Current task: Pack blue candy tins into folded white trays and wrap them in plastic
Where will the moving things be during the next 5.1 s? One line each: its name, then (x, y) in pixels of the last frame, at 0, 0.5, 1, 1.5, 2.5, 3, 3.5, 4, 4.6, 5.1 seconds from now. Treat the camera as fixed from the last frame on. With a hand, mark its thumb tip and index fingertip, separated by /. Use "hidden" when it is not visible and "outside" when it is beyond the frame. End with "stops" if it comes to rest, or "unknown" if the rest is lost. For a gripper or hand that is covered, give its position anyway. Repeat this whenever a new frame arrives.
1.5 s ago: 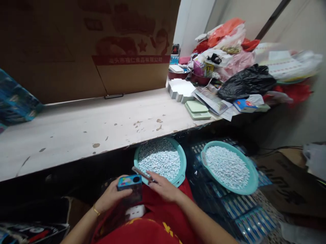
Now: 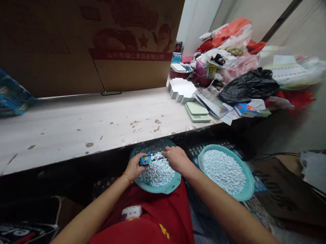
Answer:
narrow metal scoop: (159, 157) (171, 162) (162, 158) (156, 156) (160, 160) (152, 159) (164, 164) (160, 161) (150, 160) (157, 161)
blue candy tin: (145, 161) (143, 159) (137, 157) (143, 161) (136, 158) (141, 163) (143, 160) (136, 161) (139, 166) (139, 166)
left hand: (147, 165)/(147, 156) (146, 162)/(144, 154) (139, 161)/(137, 154) (145, 164)/(145, 155) (139, 163)/(137, 155) (144, 167)/(143, 157) (145, 162)/(143, 155) (139, 166)/(137, 158) (142, 170)/(142, 160) (141, 170)/(140, 160)
right hand: (166, 157)/(164, 158) (179, 162)/(175, 162) (169, 163)/(165, 157) (164, 155)/(160, 155) (166, 165)/(163, 159) (159, 157)/(158, 159) (170, 167)/(165, 164) (167, 165)/(163, 159) (158, 161)/(156, 162) (171, 164)/(165, 159)

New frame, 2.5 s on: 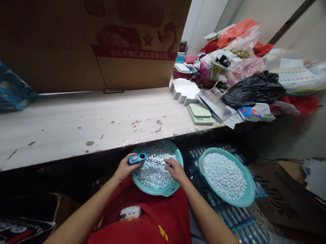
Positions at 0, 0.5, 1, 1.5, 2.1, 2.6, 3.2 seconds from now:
narrow metal scoop: (161, 161) (153, 161) (164, 166) (161, 163) (150, 162) (158, 164) (169, 168)
blue candy tin: (137, 159) (141, 164) (143, 161) (136, 162) (139, 167) (139, 167) (140, 146)
left hand: (140, 164)/(138, 156) (144, 168)/(144, 159) (146, 163)/(144, 156) (139, 168)/(137, 158) (142, 171)/(142, 161) (141, 171)/(140, 162) (141, 150)/(137, 139)
right hand: (167, 167)/(163, 161) (160, 159)/(159, 161) (171, 170)/(166, 166) (168, 168)/(164, 161) (160, 164)/(158, 164) (173, 167)/(166, 161) (180, 173)/(174, 166)

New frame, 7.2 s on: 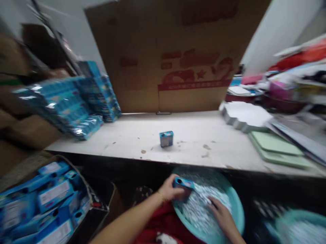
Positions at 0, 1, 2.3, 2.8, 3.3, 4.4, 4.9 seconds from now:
narrow metal scoop: (205, 199) (209, 190) (198, 187) (214, 203) (206, 191) (225, 203) (209, 199)
blue candy tin: (183, 188) (190, 185) (187, 185) (187, 186) (183, 182) (186, 183) (187, 187)
left hand: (184, 195)/(181, 183) (191, 191)/(192, 181) (188, 191)/(190, 182) (189, 186)/(185, 177) (184, 186)/(181, 176) (186, 189)/(184, 178) (188, 189)/(184, 178)
right hand: (209, 205)/(205, 200) (227, 199)/(221, 198) (209, 192)/(207, 191) (224, 212)/(219, 207) (216, 204)/(213, 195) (239, 213)/(233, 207) (209, 203)/(205, 195)

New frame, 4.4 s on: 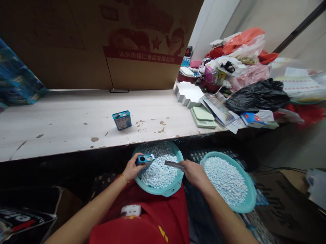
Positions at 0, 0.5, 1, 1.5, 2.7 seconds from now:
narrow metal scoop: (174, 165) (163, 166) (157, 161) (157, 162) (152, 164)
right hand: (182, 169)/(178, 166) (163, 168)/(161, 163) (167, 166)/(163, 161) (168, 166)/(165, 164) (160, 167)/(160, 168)

